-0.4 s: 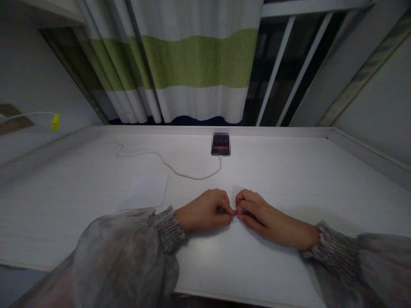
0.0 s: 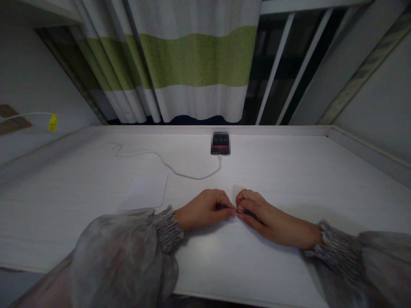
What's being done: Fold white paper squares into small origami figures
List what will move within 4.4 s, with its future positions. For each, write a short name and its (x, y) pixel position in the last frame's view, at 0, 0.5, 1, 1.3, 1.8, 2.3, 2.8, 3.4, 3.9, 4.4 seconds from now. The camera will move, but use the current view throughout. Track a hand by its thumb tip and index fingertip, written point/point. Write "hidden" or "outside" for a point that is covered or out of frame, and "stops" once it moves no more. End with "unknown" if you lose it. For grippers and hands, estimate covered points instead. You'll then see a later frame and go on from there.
left hand: (235, 214)/(234, 216) (234, 220)/(234, 221) (233, 219)/(230, 223) (231, 219)/(229, 221) (231, 219)/(230, 213) (230, 219)/(233, 212) (231, 219)/(234, 217) (231, 218)/(234, 217) (234, 221)/(239, 219) (234, 221)/(237, 222)

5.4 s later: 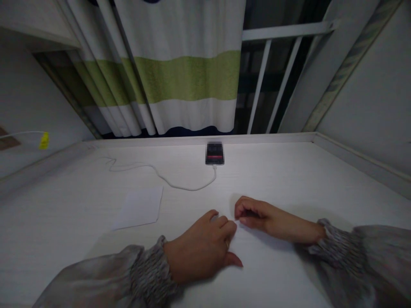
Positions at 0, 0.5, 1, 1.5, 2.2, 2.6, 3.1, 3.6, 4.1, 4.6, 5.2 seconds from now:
folded white origami paper: (236, 222) (235, 226) (235, 229) (231, 230) (236, 229) (228, 231) (241, 208) (228, 177) (229, 181) (230, 181) (233, 183)
left hand: (242, 271)/(231, 240) (237, 273)/(232, 235) (228, 267)/(227, 241) (230, 273)/(229, 240) unknown
right hand: (241, 222)/(239, 223) (241, 226)/(235, 224) (245, 224)/(236, 223) (238, 233)/(231, 236) (247, 225)/(240, 215) (240, 235)/(238, 226) (247, 208)/(244, 201) (239, 176)/(236, 181) (236, 179)/(237, 183) (234, 182)/(236, 184) (235, 183)/(239, 186)

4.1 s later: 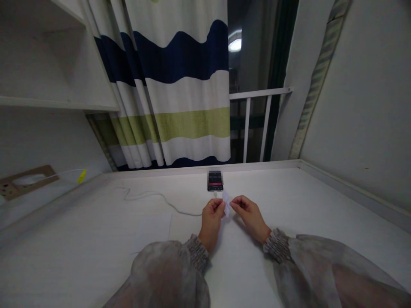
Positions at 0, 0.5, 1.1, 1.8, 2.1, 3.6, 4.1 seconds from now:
left hand: (227, 203)/(225, 203) (228, 203)/(226, 203) (230, 207)/(229, 206) (232, 209)/(232, 206) (233, 210)/(232, 206) (234, 210)/(233, 206) (231, 210)/(228, 206)

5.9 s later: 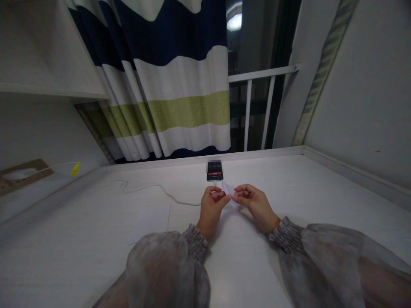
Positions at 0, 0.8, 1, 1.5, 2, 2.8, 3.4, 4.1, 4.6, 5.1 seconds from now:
folded white origami paper: (230, 194) (230, 195) (230, 195) (230, 197) (230, 198) (234, 203) (234, 204) (228, 197) (229, 197) (223, 193)
left hand: (232, 196)/(221, 191) (232, 195)/(227, 194) (231, 195)/(223, 192) (232, 195)/(217, 192) (233, 196)/(216, 192) (238, 200)/(221, 195) (238, 201)/(221, 194) (230, 194)/(215, 192) (233, 196)/(218, 191) (227, 193)/(212, 190)
right hand: (232, 197)/(236, 192) (230, 196)/(231, 195) (230, 196)/(231, 195) (231, 198)/(232, 195) (230, 200)/(232, 196) (233, 197)/(234, 198) (232, 197)/(233, 199) (228, 200)/(234, 206) (229, 202)/(233, 205) (230, 205)/(232, 208)

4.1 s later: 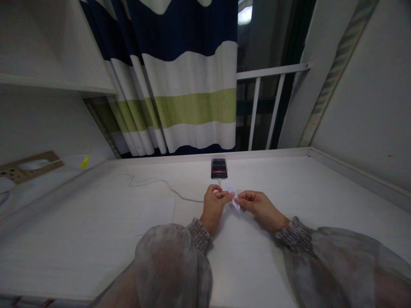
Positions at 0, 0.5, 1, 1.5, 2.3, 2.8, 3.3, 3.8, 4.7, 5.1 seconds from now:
folded white origami paper: (233, 196) (234, 195) (229, 192) (229, 193) (231, 192) (230, 190) (235, 190) (241, 214) (240, 204) (237, 201)
left hand: (236, 193)/(221, 190) (239, 195)/(223, 189) (233, 191)/(217, 188) (231, 190)/(215, 188) (234, 192)/(219, 190) (233, 190)/(217, 187) (241, 197)/(228, 185) (247, 203)/(239, 200) (240, 200)/(230, 191) (236, 196)/(236, 194)
right hand: (234, 199)/(239, 204) (234, 200)/(238, 204) (235, 203)/(237, 206) (233, 202)/(240, 210) (232, 202)/(239, 210) (232, 200)/(237, 206) (239, 193)/(241, 196) (243, 202)/(244, 195) (239, 196)/(246, 189) (239, 197)/(236, 198)

